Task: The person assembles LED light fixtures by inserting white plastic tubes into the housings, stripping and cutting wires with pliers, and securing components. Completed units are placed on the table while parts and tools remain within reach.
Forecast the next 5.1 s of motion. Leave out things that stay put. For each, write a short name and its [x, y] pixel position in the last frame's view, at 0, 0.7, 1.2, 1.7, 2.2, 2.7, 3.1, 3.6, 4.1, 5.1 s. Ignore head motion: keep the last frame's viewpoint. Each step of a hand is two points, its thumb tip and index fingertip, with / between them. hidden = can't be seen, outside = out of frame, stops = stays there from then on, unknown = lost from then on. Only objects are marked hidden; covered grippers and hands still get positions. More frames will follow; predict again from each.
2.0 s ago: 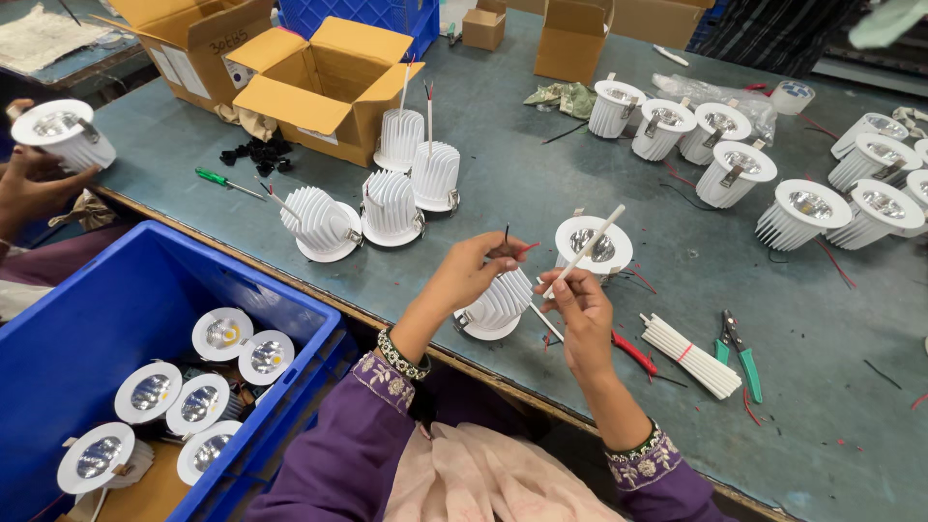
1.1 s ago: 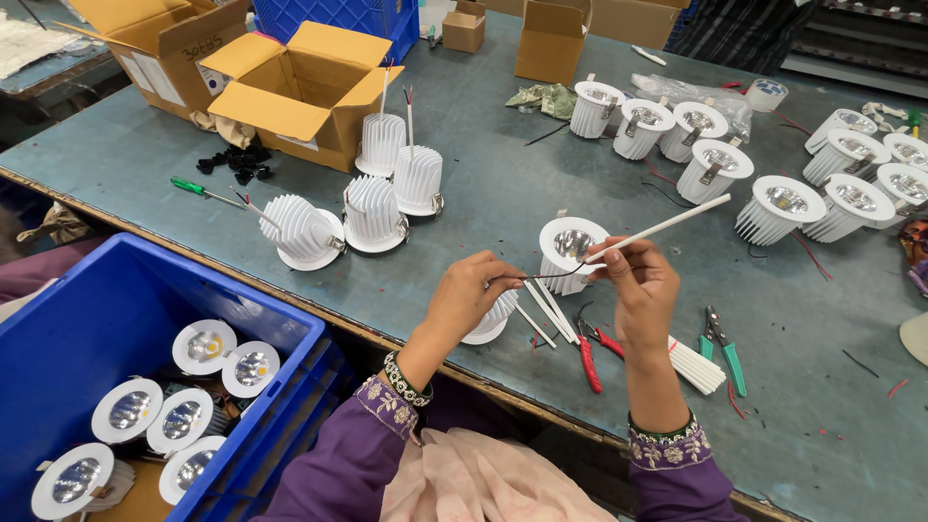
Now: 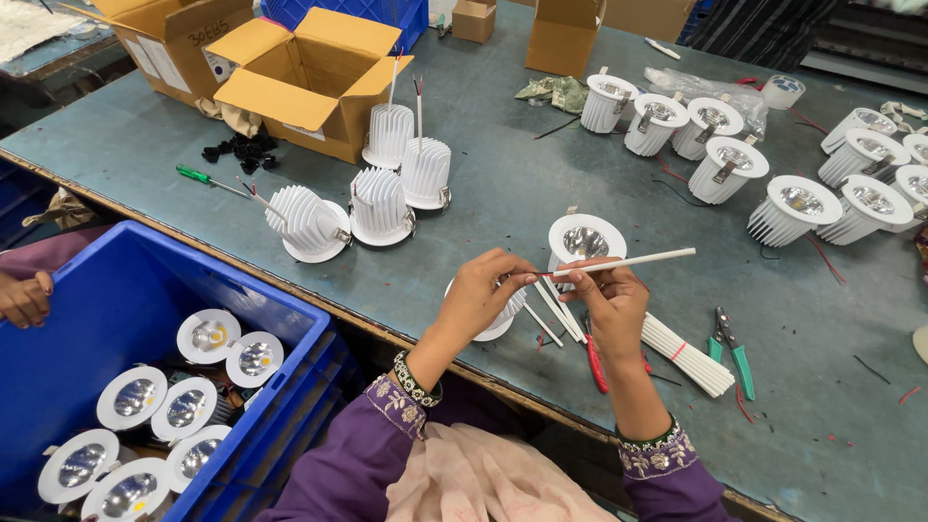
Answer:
white plastic sleeve tube: [625, 262] [601, 265] [576, 257] [516, 253] [514, 264] [507, 264] [501, 266] [498, 263] [502, 264] hidden
left hand: [532, 277]/[532, 272] [531, 280]/[532, 271] [508, 303]/[491, 250] [507, 332]/[483, 258] [505, 331]/[479, 266] [507, 331]/[479, 266] [506, 331]/[478, 266] [506, 268]/[508, 245] [517, 261]/[516, 254] [508, 290]/[510, 278]
right hand: [575, 270]/[573, 264] [552, 273]/[552, 267] [538, 266]/[543, 256] [495, 268]/[499, 260] [493, 273]/[490, 266] [497, 273]/[491, 263] [486, 271]/[494, 273] [528, 257]/[532, 250] [534, 251]/[538, 246] [621, 319]/[625, 309]

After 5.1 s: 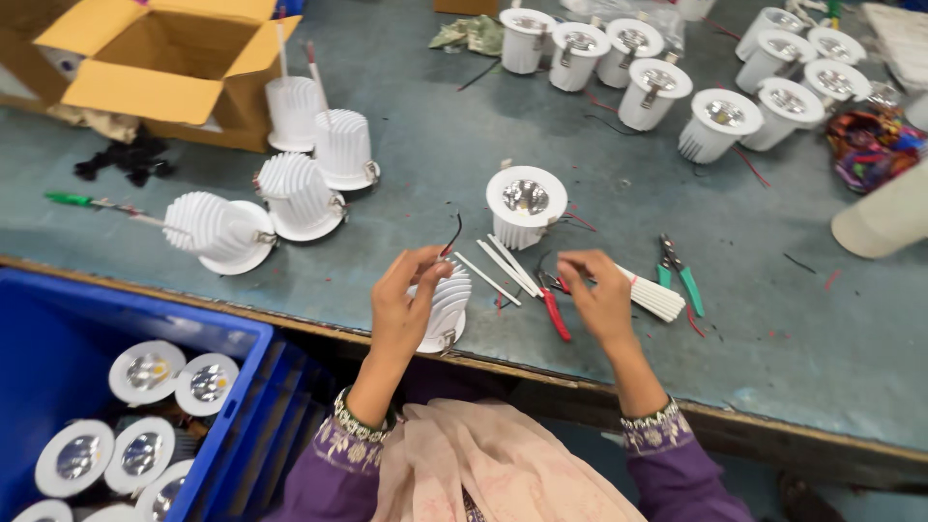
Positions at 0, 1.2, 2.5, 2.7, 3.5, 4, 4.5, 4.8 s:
red-handled wire cutters: [560, 303] [564, 275] [489, 327] [490, 327] [516, 309] [555, 294] [563, 296] [563, 296]
left hand: [441, 265]/[440, 252] [439, 295]/[441, 288] [454, 301]/[457, 294] [456, 302]/[459, 295] [459, 300]/[463, 292] [431, 309]/[435, 299] [438, 322]/[441, 310] [433, 309]/[436, 305]
right hand: [562, 265]/[564, 255] [567, 291]/[581, 261] [489, 338]/[482, 300] [492, 333]/[486, 298] [506, 315]/[507, 285] [520, 305]/[531, 278] [462, 323]/[463, 311] [458, 311]/[456, 310]

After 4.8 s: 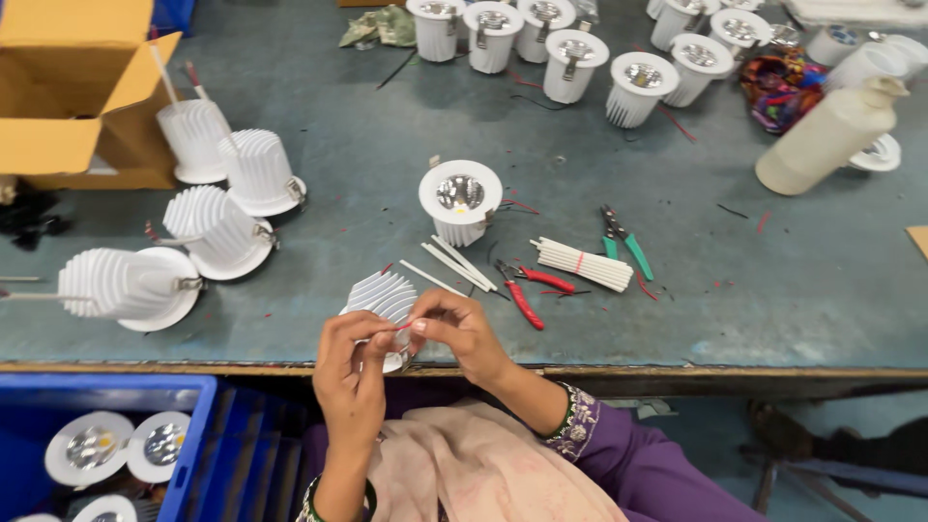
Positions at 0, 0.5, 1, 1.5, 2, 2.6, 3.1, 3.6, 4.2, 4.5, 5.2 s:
green-handled wire stripper: [622, 241] [614, 240] [654, 200] [534, 220] [434, 300] [399, 317] [410, 323] [412, 320] [419, 315] [415, 311] [440, 295]
left hand: [385, 330]/[388, 324] [391, 333]/[381, 326] [380, 327]/[375, 321] [366, 314]/[365, 306] [362, 319]/[357, 319] [369, 325]/[365, 323] [370, 326]/[368, 324] [360, 330]/[357, 326] [366, 303]/[366, 302] [366, 298]/[365, 294] [357, 299]/[352, 291]
right hand: [413, 325]/[411, 324] [596, 236]/[637, 226] [644, 200]/[642, 194] [531, 238]/[524, 203] [449, 313]/[418, 282] [430, 331]/[382, 299] [400, 345]/[425, 319] [404, 338]/[432, 322] [415, 346]/[417, 328] [414, 341]/[407, 330] [430, 316]/[419, 296]

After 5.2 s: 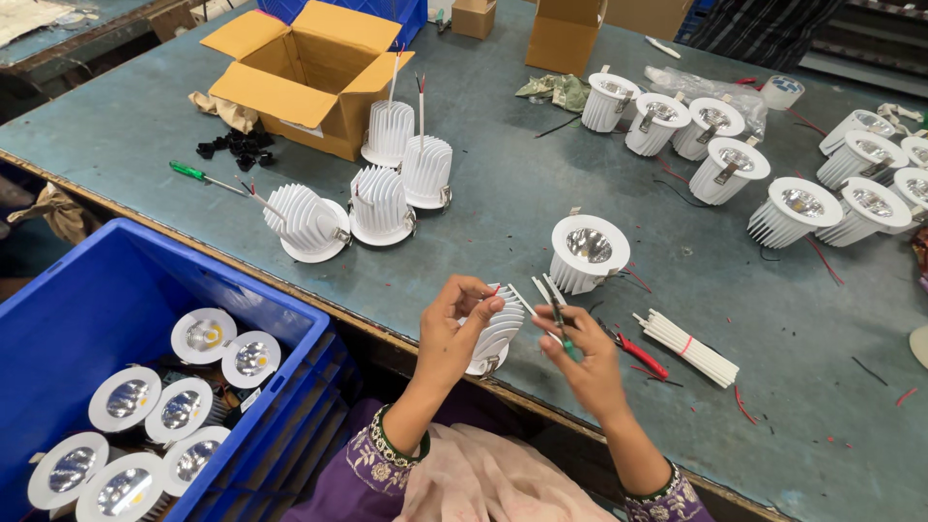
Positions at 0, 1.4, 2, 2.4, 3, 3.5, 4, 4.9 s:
green-handled wire stripper: [563, 328] [531, 332] [578, 310] [614, 338] [572, 346] [551, 346] [542, 325] [550, 336]
left hand: [497, 301]/[492, 293] [506, 303]/[506, 305] [482, 297]/[490, 297] [497, 315]/[492, 305] [497, 323]/[495, 314] [511, 329]/[517, 322] [506, 326]/[505, 322] [508, 332]/[510, 329]
right hand: [542, 344]/[537, 322] [525, 350]/[515, 350] [585, 313]/[551, 318] [608, 337]/[585, 341] [558, 372]/[561, 325] [538, 363]/[532, 326] [550, 345]/[537, 328] [535, 359]/[550, 344]

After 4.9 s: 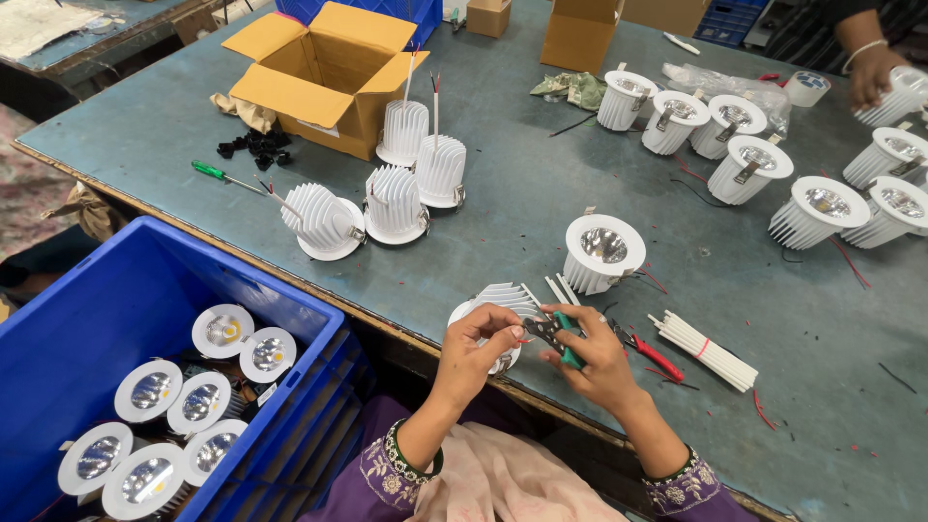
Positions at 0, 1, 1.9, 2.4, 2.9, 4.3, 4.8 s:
green-handled wire stripper: [558, 336] [546, 352] [698, 377] [718, 404] [722, 402] [716, 406] [714, 400]
left hand: [516, 332]/[518, 329] [521, 331]/[523, 335] [501, 313]/[506, 307] [507, 307]/[512, 301] [508, 309]/[512, 299] [477, 380]/[441, 317] [523, 368]/[465, 292]
right hand: [543, 359]/[558, 344] [540, 374]/[542, 378] [685, 381]/[667, 381] [706, 408]/[688, 405] [708, 405]/[690, 403] [700, 406]/[687, 406] [698, 401]/[683, 399]

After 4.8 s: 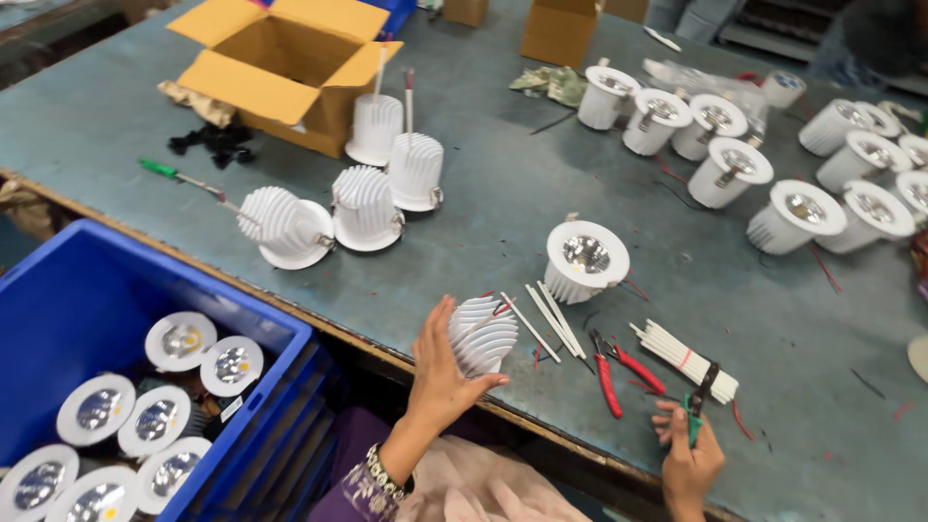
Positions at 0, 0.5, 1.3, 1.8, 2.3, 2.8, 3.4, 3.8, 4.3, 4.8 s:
white finned LED downlight: [480, 336] [470, 313] [433, 255] stops
white plastic sleeve tube: [474, 328] [452, 280] [433, 212] stops
green-handled wire stripper: [695, 407] [687, 401] [694, 418] [699, 413] [693, 410] [684, 410] [672, 410] stops
left hand: [506, 381]/[446, 302] [488, 336]/[448, 272] [458, 335]/[436, 302] [456, 337]/[435, 305] [449, 338]/[427, 308] [438, 343]/[423, 319] [435, 336]/[422, 318] [433, 327]/[421, 311] [432, 335]/[425, 324] [437, 336]/[430, 324]
right hand: [679, 409]/[664, 406] [671, 405]/[657, 406] [677, 419]/[663, 417] [685, 415]/[667, 418] [680, 414]/[661, 421] [673, 416]/[655, 421] [660, 416]/[646, 422] stops

